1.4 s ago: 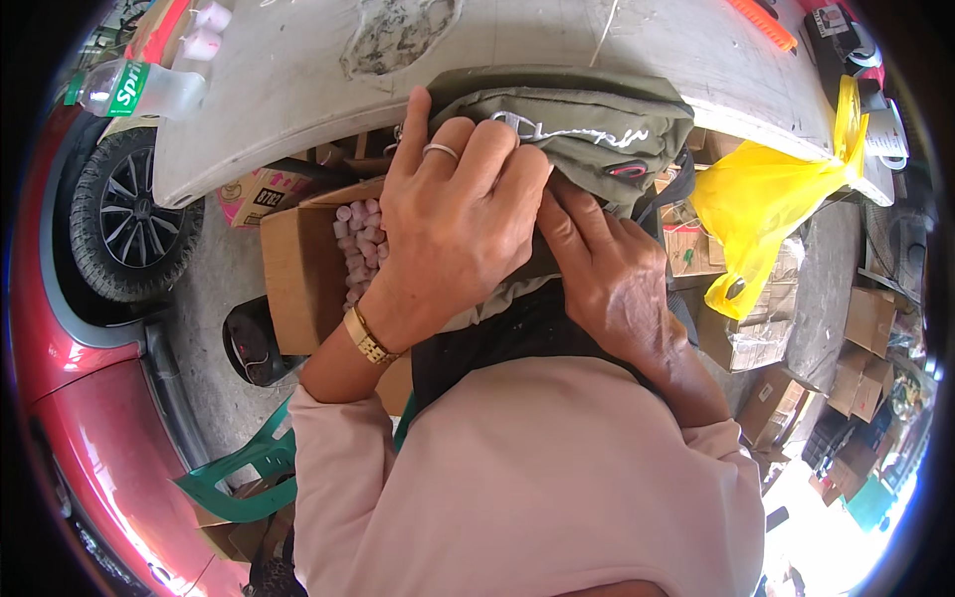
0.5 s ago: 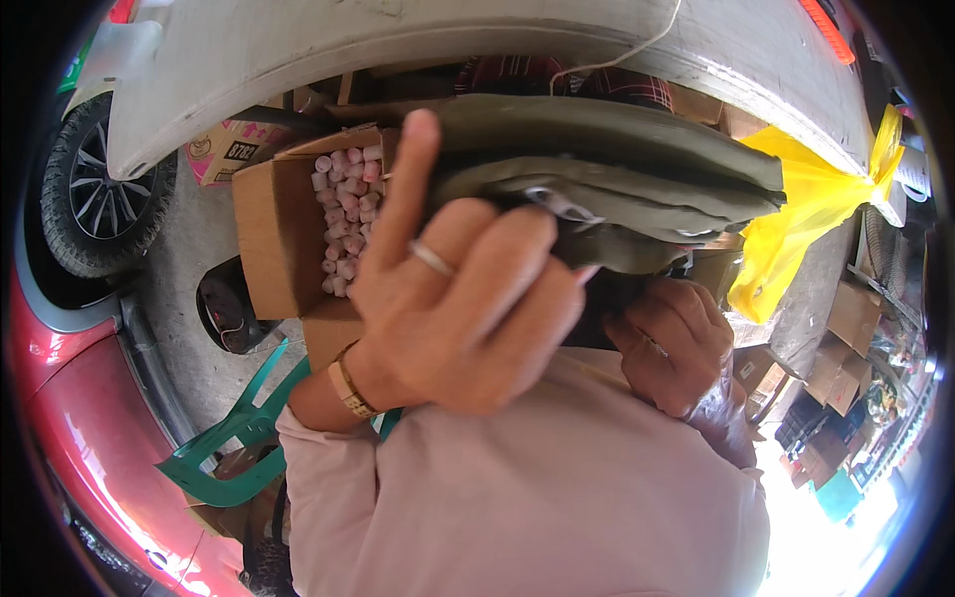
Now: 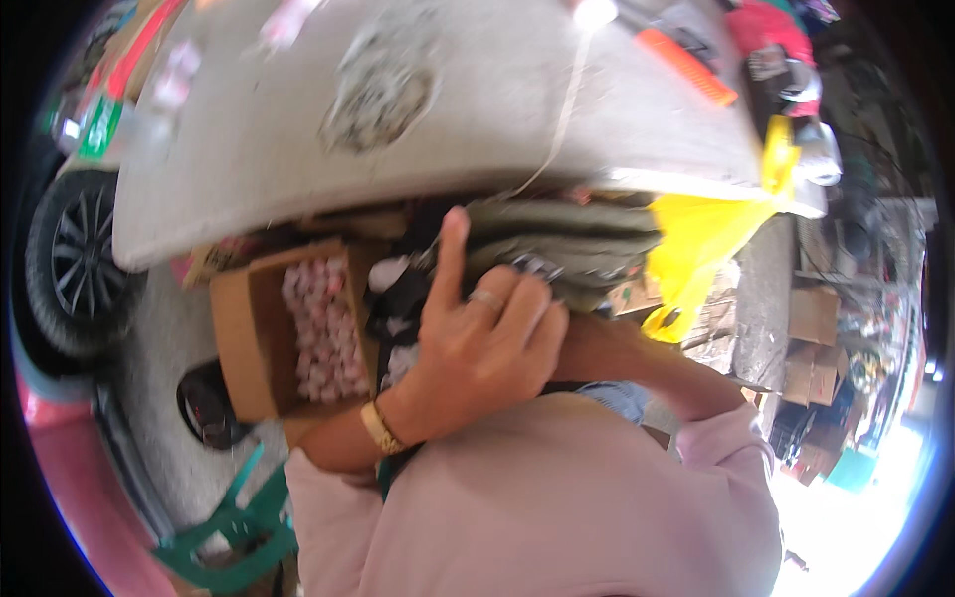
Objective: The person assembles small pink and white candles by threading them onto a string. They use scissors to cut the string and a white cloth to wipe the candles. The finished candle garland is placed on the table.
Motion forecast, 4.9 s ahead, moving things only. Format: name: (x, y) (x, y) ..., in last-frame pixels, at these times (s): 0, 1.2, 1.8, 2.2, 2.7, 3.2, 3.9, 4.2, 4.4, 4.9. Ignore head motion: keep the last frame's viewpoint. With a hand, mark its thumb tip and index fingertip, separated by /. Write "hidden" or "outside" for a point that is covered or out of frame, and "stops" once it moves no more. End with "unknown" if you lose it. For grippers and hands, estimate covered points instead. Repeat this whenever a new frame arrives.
olive green Champion belt bag: (555, 251) (566, 254) (548, 227) (536, 231) (532, 235) (534, 232) (514, 234) (524, 225) (510, 234) (508, 225)
small blue lighter: hidden hidden (602, 324) (711, 29) (748, 25) hidden hidden hidden hidden hidden
left hand: (536, 305)/(516, 322) (545, 304)/(524, 324) (512, 270)/(498, 280) (509, 271)/(495, 283) (504, 275)/(487, 281) (509, 258)/(488, 256) (498, 319)/(486, 282) (511, 308)/(511, 310) (585, 295)/(585, 299) (554, 310)/(553, 317)

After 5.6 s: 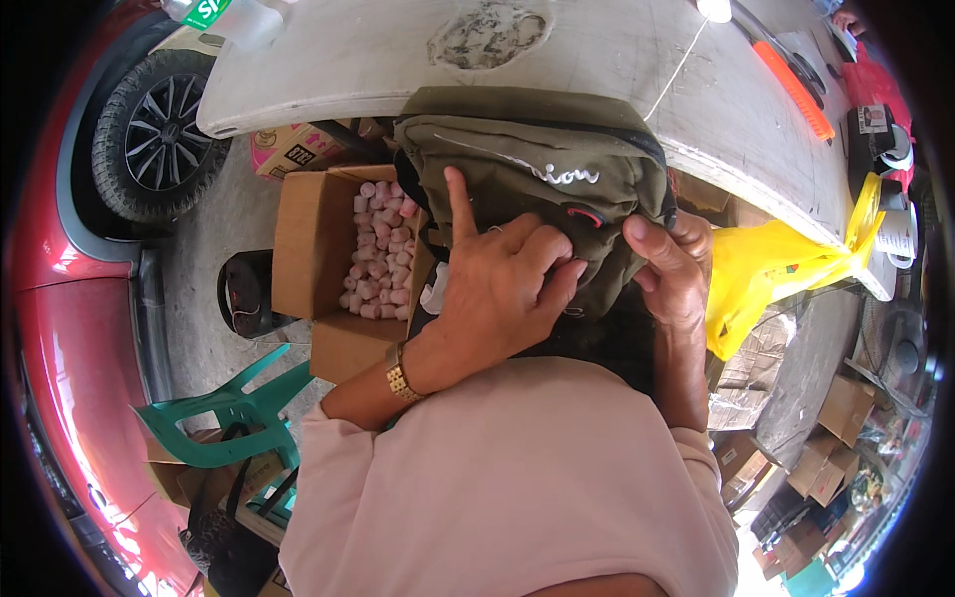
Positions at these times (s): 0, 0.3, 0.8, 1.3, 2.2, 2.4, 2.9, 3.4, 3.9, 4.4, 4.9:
olive green Champion belt bag: (534, 182) (533, 185) (564, 187) (579, 194) (349, 212) (365, 174) (406, 155) hidden hidden hidden hidden
left hand: (571, 268)/(554, 263) (547, 260)/(542, 266) (598, 268)/(595, 266) (512, 266)/(519, 263) (328, 197)/(331, 188) (332, 160)/(338, 153) (477, 122)/(467, 121) (447, 134)/(446, 140) (451, 145)/(444, 146) (422, 225)/(425, 221) (526, 197)/(527, 185)
right hand: (622, 220)/(612, 225) (625, 225)/(631, 247) (607, 249)/(632, 272) (635, 253)/(649, 284) (608, 251)/(606, 234) (614, 243)/(611, 231) (628, 241)/(627, 236) (622, 227)/(620, 224) (604, 222)/(602, 221) (636, 228)/(633, 224) (672, 257)/(673, 251)

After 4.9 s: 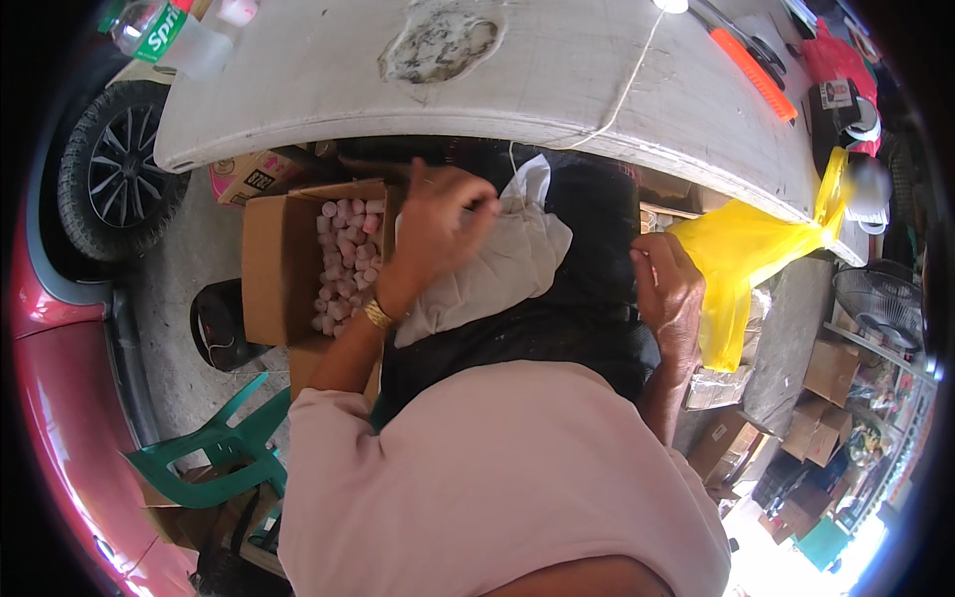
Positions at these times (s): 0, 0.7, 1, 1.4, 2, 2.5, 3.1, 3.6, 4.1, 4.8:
white cloth: (492, 269) (492, 269) (492, 269) (492, 269) (492, 269) (488, 266) (535, 268) (563, 243) (582, 293) (710, 356)
small pink and white candle: (671, 4) (671, 4) (671, 4) outside (552, 162) (560, 193) (560, 193) hidden hidden hidden
left hand: (488, 205)/(487, 193) (520, 230)/(535, 214) (527, 189)/(553, 164) (497, 187)/(518, 165) (541, 217)/(527, 158) (454, 241)/(454, 214) (427, 253)/(405, 221) (428, 188)/(423, 178) (566, 284)/(555, 279) (898, 318)/(883, 299)
right hand: (639, 250)/(640, 244) (594, 250)/(597, 240) (686, 56)/(680, 18) (652, 9)/outside (568, 159)/(576, 144) (588, 240)/(587, 229) (703, 257)/(697, 241) (709, 242)/(709, 241) (639, 226)/(613, 218) (797, 250)/(789, 233)

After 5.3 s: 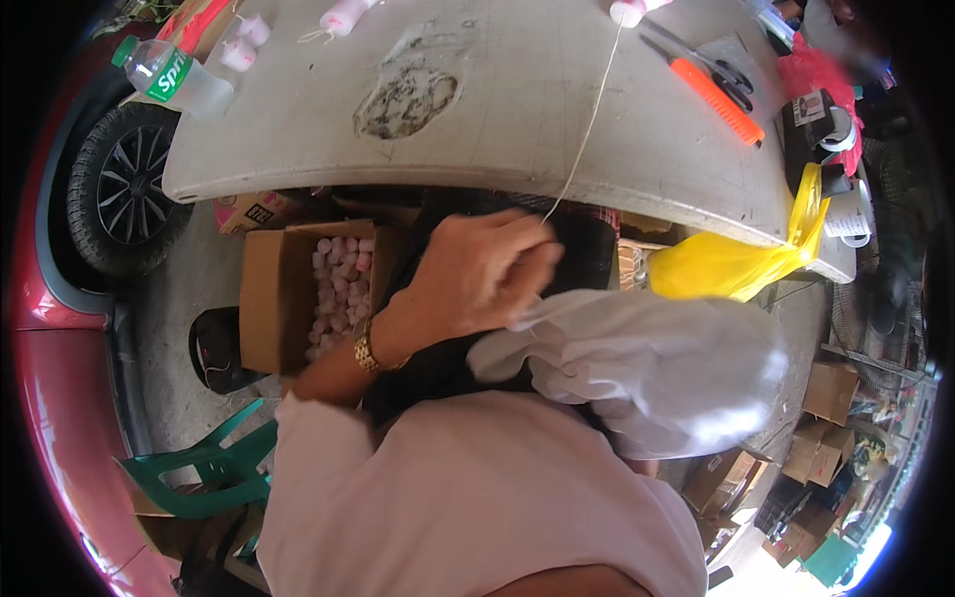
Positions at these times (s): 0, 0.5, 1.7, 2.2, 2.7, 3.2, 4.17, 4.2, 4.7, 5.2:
white cloth: (657, 366) (631, 338) (510, 312) (530, 293) (526, 282) (517, 295) (538, 297) stops
black-handled scissors: (715, 70) (715, 70) (715, 70) (715, 70) (715, 70) (715, 70) (705, 83) (704, 82) (794, 92) (705, 232)
small pink and white candle: hidden (498, 255) (453, 231) (462, 243) (449, 253) (389, 211) (500, 240) (502, 241) (512, 241) (546, 267)
white string: (591, 122) (619, 136) (563, 101) (573, 118) (564, 103) (606, 129) (615, 141) (617, 142) (608, 120) (607, 120)
left hand: (528, 281)/(534, 253) (502, 254)/(503, 246) (528, 218)/(479, 183) (526, 234)/(511, 242) (509, 251)/(501, 267) (380, 227)/(421, 186) (533, 266)/(521, 203) (535, 265)/(522, 206) (555, 250)/(534, 216) (580, 256)/(558, 239)
right hand: (603, 382)/(591, 367) (591, 339)/(581, 315) (566, 291)/(553, 260) (562, 281)/(550, 246) (568, 280)/(556, 243) (548, 305)/(551, 285) (720, 98)/(727, 81) (723, 94)/(729, 78) (782, 84)/(783, 86) (674, 211)/(698, 181)

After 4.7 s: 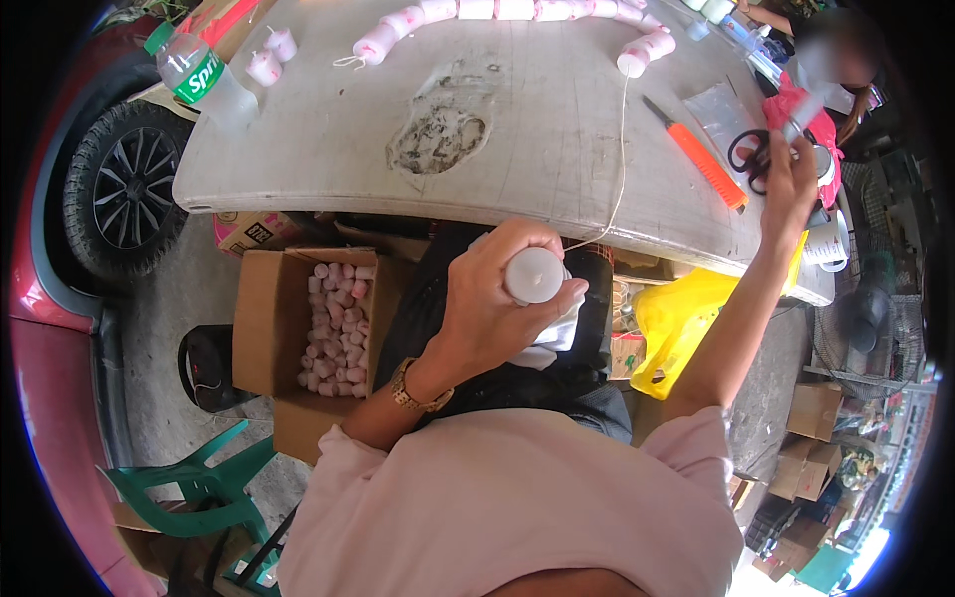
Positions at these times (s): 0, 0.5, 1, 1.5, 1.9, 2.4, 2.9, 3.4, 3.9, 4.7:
black-handled scissors: (779, 137) (699, 270) (631, 256) (702, 262) (614, 311) (539, 304) (578, 303) (596, 285) (632, 267) (588, 297)
small pink and white candle: (533, 276) (561, 300) (548, 282) (546, 277) (517, 287) (529, 291) (540, 295) (538, 297) (481, 302) (473, 293)
white string: (622, 172) (621, 171) (618, 172) (617, 166) (615, 176) (618, 176) (617, 176) (619, 181) (606, 185) (606, 177)
left hand: (569, 285)/(554, 254) (589, 291)/(571, 275) (577, 276)/(562, 264) (564, 262)/(551, 257) (544, 260)/(527, 252) (528, 269)/(516, 263) (535, 272)/(526, 267) (533, 278)/(528, 261) (520, 289)/(517, 297) (506, 280)/(503, 282)
right hand: (768, 131)/(769, 132) (684, 255)/(702, 230) (786, 306)/(737, 283) (696, 257)/(695, 246) (575, 338)/(577, 328) (548, 315)/(547, 282) (556, 296)/(550, 283) (548, 302)/(552, 293) (587, 273)/(585, 262) (559, 313)/(550, 296)

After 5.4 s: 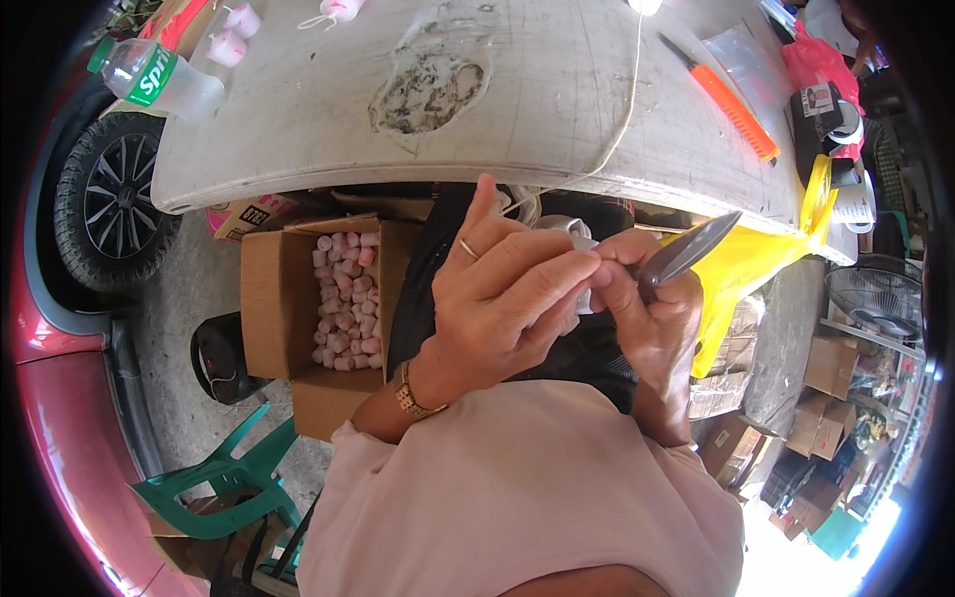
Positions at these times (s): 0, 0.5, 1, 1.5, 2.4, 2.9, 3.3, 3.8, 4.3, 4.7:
black-handled scissors: (654, 272) (573, 324) (575, 316) (568, 314) (690, 102) (693, 82) stops
small pink and white candle: (483, 269) (482, 272) (471, 263) (484, 274) (428, 260) (500, 263) (507, 277) (502, 272) (499, 263) (485, 256)
white string: (627, 122) (621, 120) (618, 115) (618, 113) (595, 105) (608, 88) (615, 101) stops
left hand: (581, 277)/(591, 254) (528, 262)/(529, 251) (516, 255)/(515, 244) (527, 261)/(525, 252) (476, 244)/(468, 239) (532, 234)/(531, 227) (562, 271)/(552, 257) (560, 260)/(561, 247) (548, 242)/(538, 241) (534, 232)/(521, 234)
right hand: (592, 262)/(591, 260) (576, 364)/(539, 296) (538, 393)/(563, 294) (527, 376)/(561, 291) (671, 139)/(702, 124) (562, 254)/(556, 199) (588, 213)/(596, 201) (578, 258)/(594, 249) (555, 248)/(565, 234) (545, 245)/(557, 222)

